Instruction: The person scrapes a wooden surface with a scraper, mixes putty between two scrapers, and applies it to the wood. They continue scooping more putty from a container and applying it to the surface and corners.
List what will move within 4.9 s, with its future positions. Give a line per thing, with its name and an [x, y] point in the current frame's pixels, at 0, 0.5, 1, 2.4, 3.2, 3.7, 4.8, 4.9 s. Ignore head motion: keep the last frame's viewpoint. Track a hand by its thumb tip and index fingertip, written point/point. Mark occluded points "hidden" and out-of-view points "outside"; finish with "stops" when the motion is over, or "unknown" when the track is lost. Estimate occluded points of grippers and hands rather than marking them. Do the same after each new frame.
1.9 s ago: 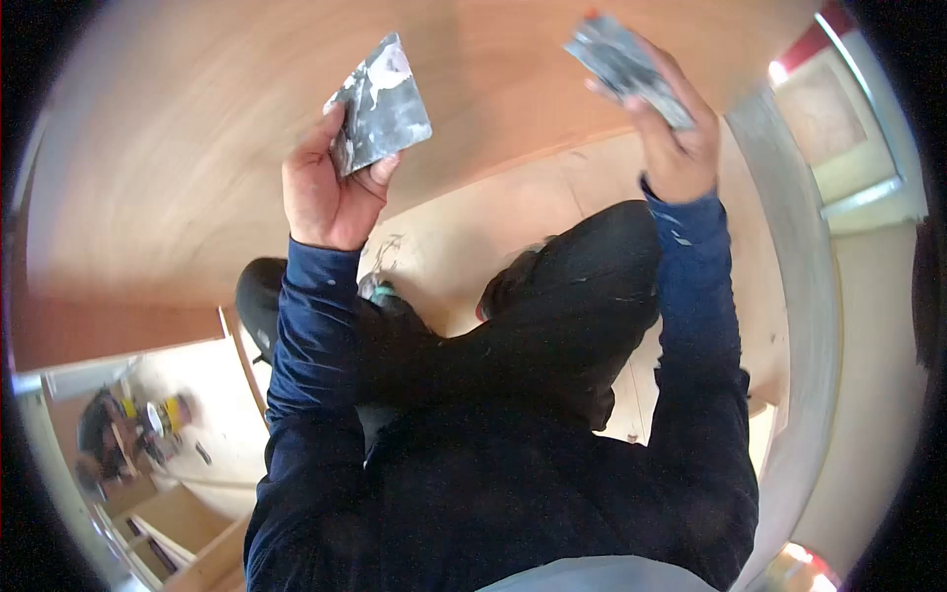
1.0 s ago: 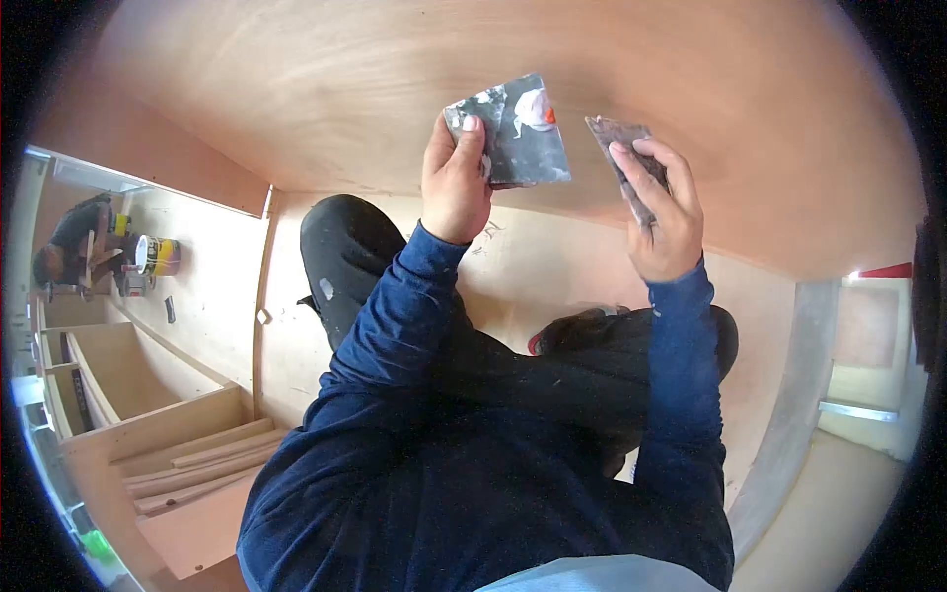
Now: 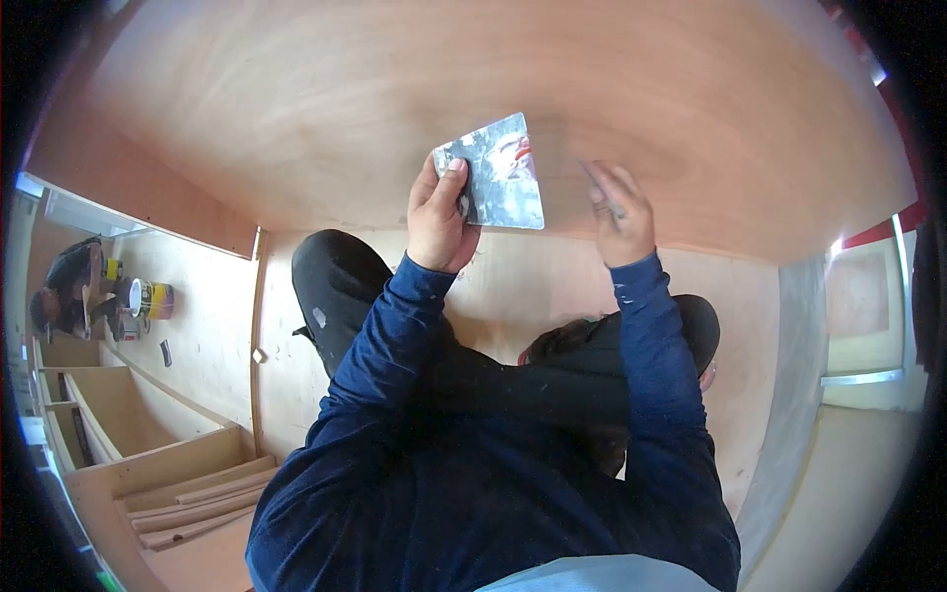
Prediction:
metal putty scraper: [494, 173] [522, 190] [504, 180] [542, 214] [522, 195] [578, 264] [558, 237] [561, 238]
metal putty scraper: [599, 186] [625, 191] [603, 217] [605, 240] [629, 247] [637, 219] [636, 258] [633, 246]
left hand: [457, 161]/[468, 147] [490, 180]/[497, 169] [473, 172]/[477, 165] [524, 199]/[525, 198] [487, 192]/[494, 185] [546, 232]/[541, 214] [537, 221]/[539, 212] [538, 227]/[541, 217]
right hand: [596, 200]/[595, 169] [643, 202]/[634, 177] [604, 243]/[583, 206] [609, 268]/[584, 238] [639, 258]/[643, 238] [666, 225]/[658, 216] [645, 283]/[615, 250] [643, 283]/[614, 244]

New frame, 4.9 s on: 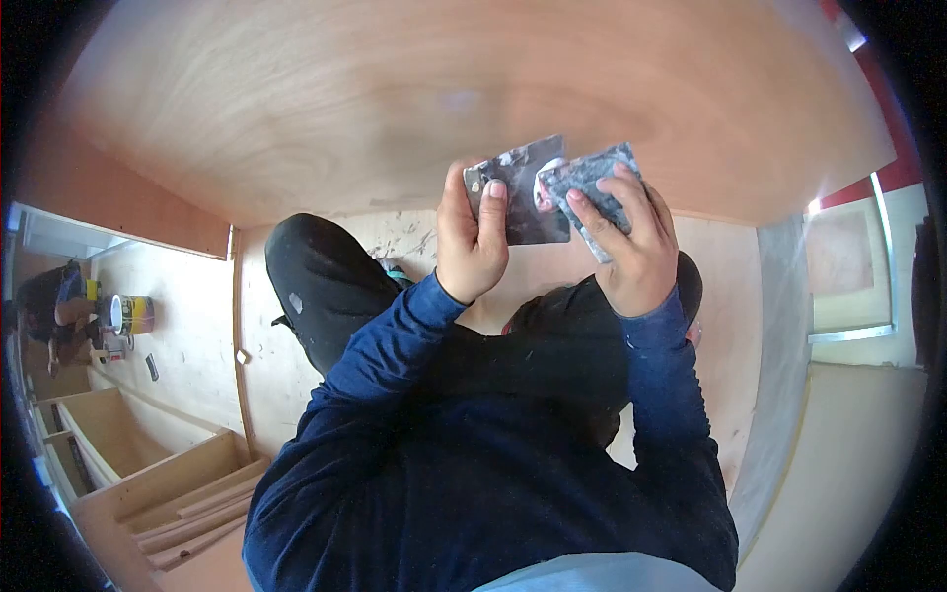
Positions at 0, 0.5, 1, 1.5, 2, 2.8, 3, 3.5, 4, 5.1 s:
metal putty scraper: [518, 192] [510, 189] [508, 181] [530, 205] [518, 199] [510, 196] [494, 176] [518, 204] [509, 192] [506, 196]
metal putty scraper: [595, 194] [584, 206] [570, 229] [587, 225] [598, 208] [573, 206] [620, 208] [582, 212] [609, 196] [586, 201]
left hand: [492, 183]/[495, 173] [477, 175]/[483, 160] [482, 194]/[476, 180] [498, 190]/[506, 176] [485, 185]/[488, 172] [477, 178]/[485, 164] [458, 170]/[465, 159] [503, 208]/[497, 192] [471, 192]/[475, 179] [478, 189]/[480, 183]
right hand: [611, 233]/[574, 191] [599, 243]/[574, 204] [603, 220]/[594, 210] [604, 235]/[612, 189] [620, 247]/[583, 212] [591, 240]/[563, 204] [624, 223]/[616, 197] [600, 212]/[596, 201] [616, 223]/[623, 205] [612, 235]/[573, 205]

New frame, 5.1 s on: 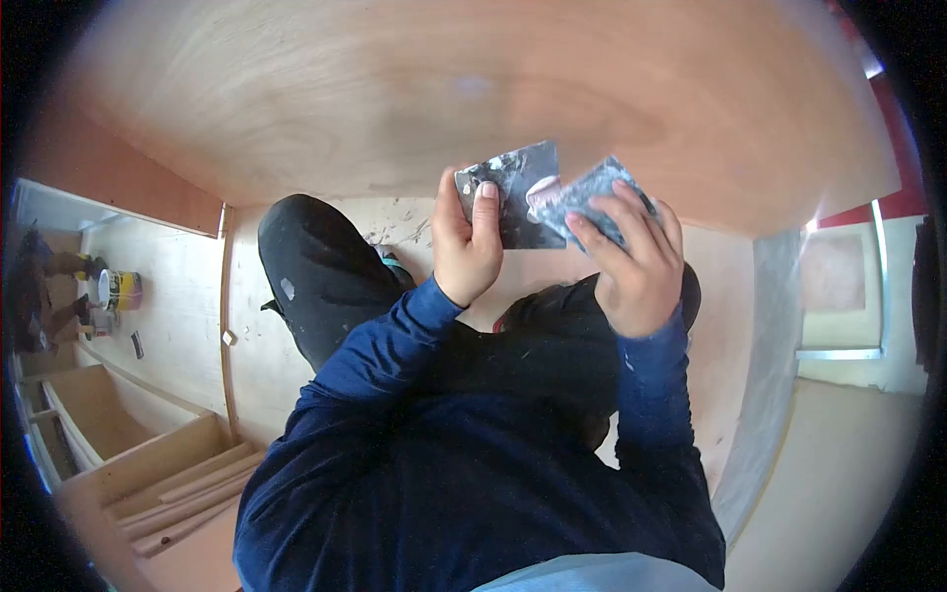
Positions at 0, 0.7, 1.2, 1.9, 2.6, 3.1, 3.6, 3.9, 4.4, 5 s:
metal putty scraper: [512, 194] [505, 181] [521, 210] [492, 194] [486, 203] [486, 189] [534, 235] [505, 205] [467, 189] [478, 201]
metal putty scraper: [593, 206] [589, 251] [649, 196] [554, 239] [564, 200] [611, 232] [614, 216] [628, 225] [553, 240] [548, 210]
left hand: [484, 184]/[487, 178] [471, 180]/[469, 170] [481, 196]/[483, 182] [456, 186]/[462, 179] [450, 190]/[451, 179] [453, 189]/[454, 179] [516, 227]/[516, 211] [458, 197]/[467, 185] [428, 185]/[436, 179] [448, 192]/[452, 183]
right hand: [616, 242]/[580, 209] [599, 255]/[604, 234] [677, 214]/[671, 196] [555, 244]/[551, 202] [582, 238]/[550, 204] [620, 245]/[613, 221] [630, 219]/[616, 204] [626, 255]/[652, 229] [560, 257]/[544, 218] [574, 246]/[528, 204]

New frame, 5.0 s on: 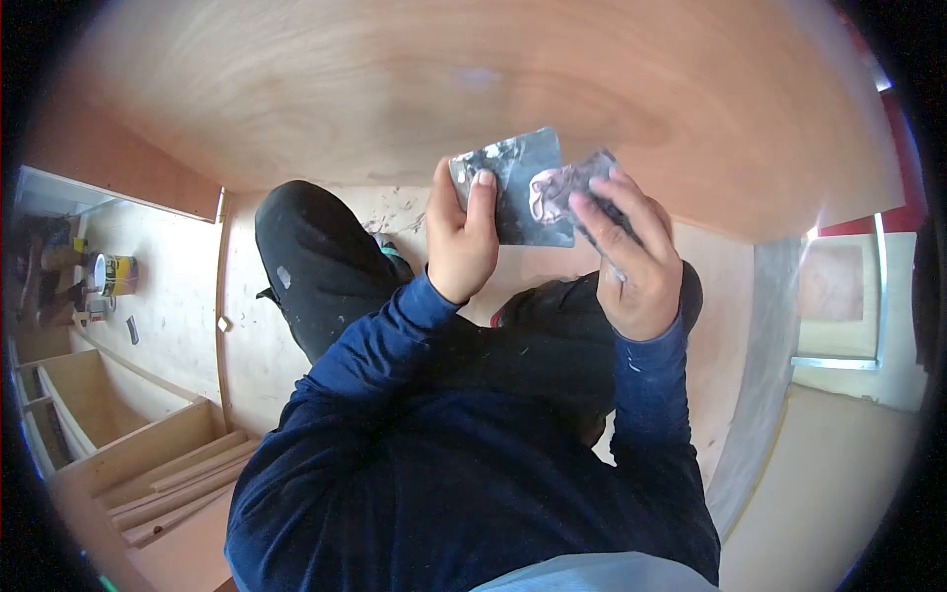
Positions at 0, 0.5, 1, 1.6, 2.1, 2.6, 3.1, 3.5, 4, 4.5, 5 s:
metal putty scraper: [513, 188] [499, 169] [558, 228] [514, 188] [511, 182] [515, 187] [509, 174] [559, 236] [517, 186] [500, 186] [505, 193]
metal putty scraper: [592, 200] [632, 227] [652, 199] [575, 231] [591, 198] [570, 202] [589, 238] [664, 192] [592, 214] [580, 208] [558, 216]
left hand: [484, 176]/[487, 168] [464, 169]/[463, 158] [517, 206]/[510, 191] [477, 179]/[480, 170] [484, 173]/[487, 168] [487, 171]/[491, 156] [482, 178]/[476, 166] [519, 213]/[522, 202] [476, 181]/[480, 172] stops
right hand: [613, 238]/[576, 192] [649, 234]/[637, 218] [658, 211]/[656, 192] [568, 232]/[572, 193] [620, 234]/[581, 199] [593, 239]/[560, 193] [600, 248]/[610, 231] [680, 208]/[676, 193] [582, 225]/[581, 210] [617, 251]/[591, 215] [583, 251]/[558, 203]

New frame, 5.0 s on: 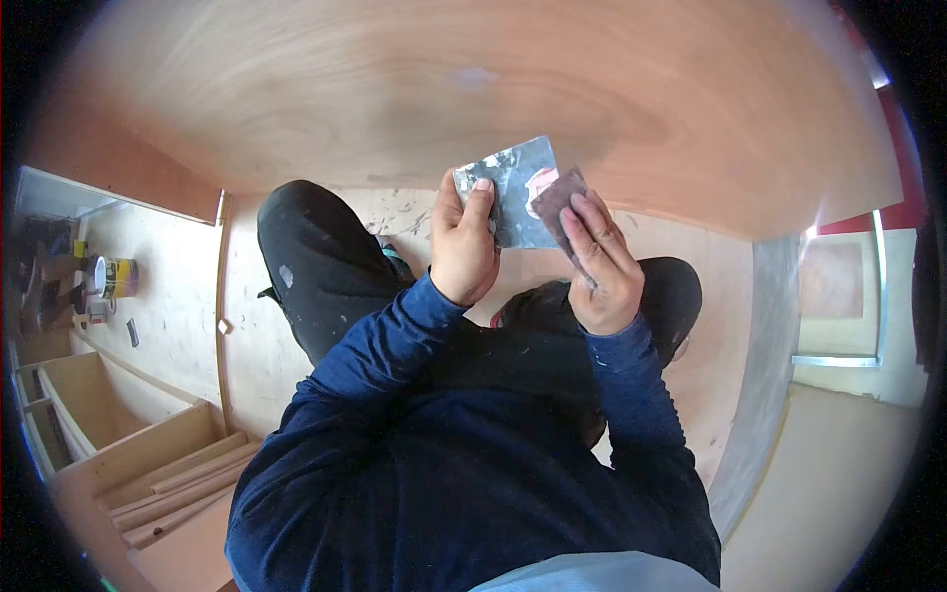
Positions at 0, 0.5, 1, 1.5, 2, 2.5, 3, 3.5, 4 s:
metal putty scraper: [513, 194] [532, 187] [559, 222] [514, 195] [550, 205] [550, 200] [571, 167] [601, 203] [589, 195]
metal putty scraper: [565, 216] [596, 251] [689, 220] [579, 222] [634, 214] [643, 247] [732, 298] [696, 328] [798, 397]
left hand: [485, 181]/[490, 169] [497, 188]/[493, 177] [536, 219]/[536, 204] [475, 186]/[478, 176] [509, 193]/[514, 180] [523, 194]/[531, 178] [530, 148]/[552, 137] [569, 176]/[595, 163] [555, 176]/[574, 162]
right hand: [589, 249]/[566, 203] [610, 251]/[614, 238] [718, 229]/[701, 203] [577, 233]/[590, 195] [630, 242]/[631, 215] [656, 265]/[645, 241] [770, 347]/[751, 279] [695, 357]/[703, 304] [786, 378]/[809, 352]

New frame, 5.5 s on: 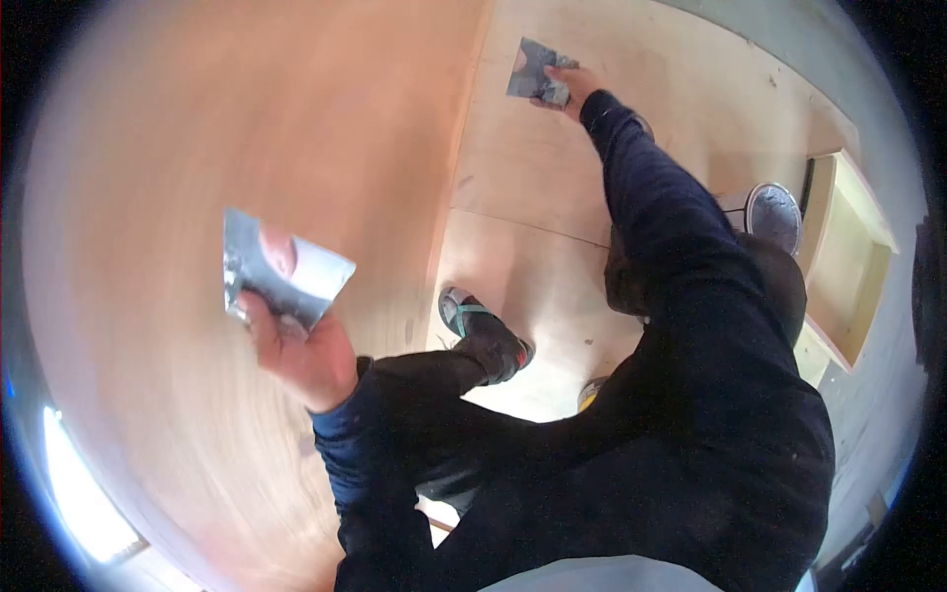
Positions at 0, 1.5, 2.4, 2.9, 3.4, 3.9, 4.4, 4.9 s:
metal putty scraper: [281, 271] [303, 188] [297, 202] [291, 217] [319, 207] [279, 220] [271, 214] [265, 225]
metal putty scraper: [540, 73] [495, 85] [496, 86] [476, 78] [400, 109] [445, 113] [491, 77] [481, 79]
left hand: [236, 301]/[237, 263] [268, 175]/[275, 175] [260, 197]/[267, 190] [252, 211]/[264, 204] [317, 204]/[310, 198] [250, 225]/[263, 200] [242, 214]/[258, 196] [237, 224]/[250, 203]
right hand: [542, 69]/[540, 63] [491, 83]/[494, 81] [492, 85]/[494, 86] [478, 86]/[482, 82] [396, 124]/[385, 90] [443, 125]/[432, 101] [490, 78]/[496, 80] [481, 76]/[488, 81]

